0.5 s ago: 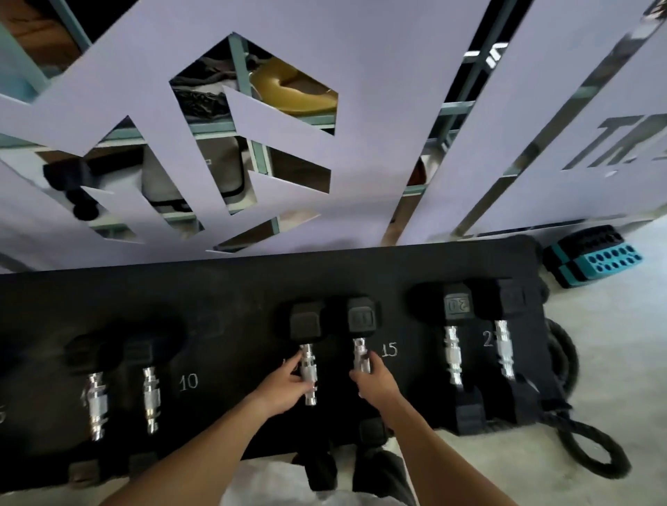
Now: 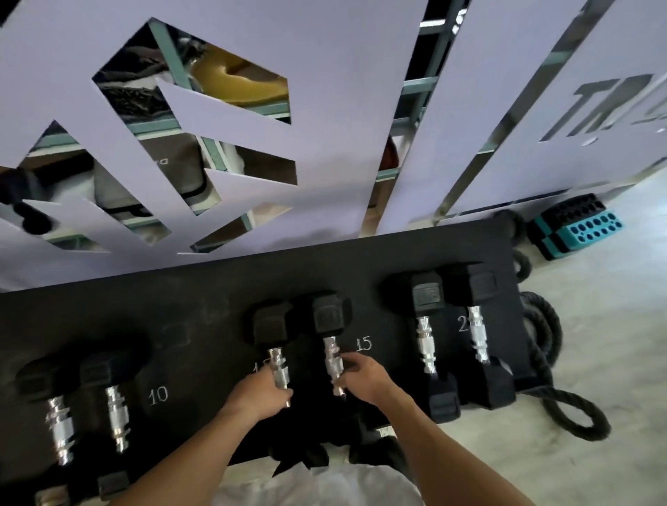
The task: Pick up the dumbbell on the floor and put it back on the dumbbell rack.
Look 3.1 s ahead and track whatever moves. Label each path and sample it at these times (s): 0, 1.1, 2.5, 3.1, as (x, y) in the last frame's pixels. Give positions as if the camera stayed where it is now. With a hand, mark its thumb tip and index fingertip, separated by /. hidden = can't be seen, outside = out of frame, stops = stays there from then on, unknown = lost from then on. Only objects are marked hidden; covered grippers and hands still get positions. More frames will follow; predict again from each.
black hex dumbbell, size 15: (279, 373) (299, 372) (278, 380) (276, 379)
left hand: (290, 392)/(285, 383) (427, 337)/(420, 338) (280, 356)/(271, 349) (279, 375)/(275, 386)
right hand: (337, 384)/(334, 362) (463, 329)/(463, 318) (320, 356)/(335, 336) (331, 375)/(339, 366)

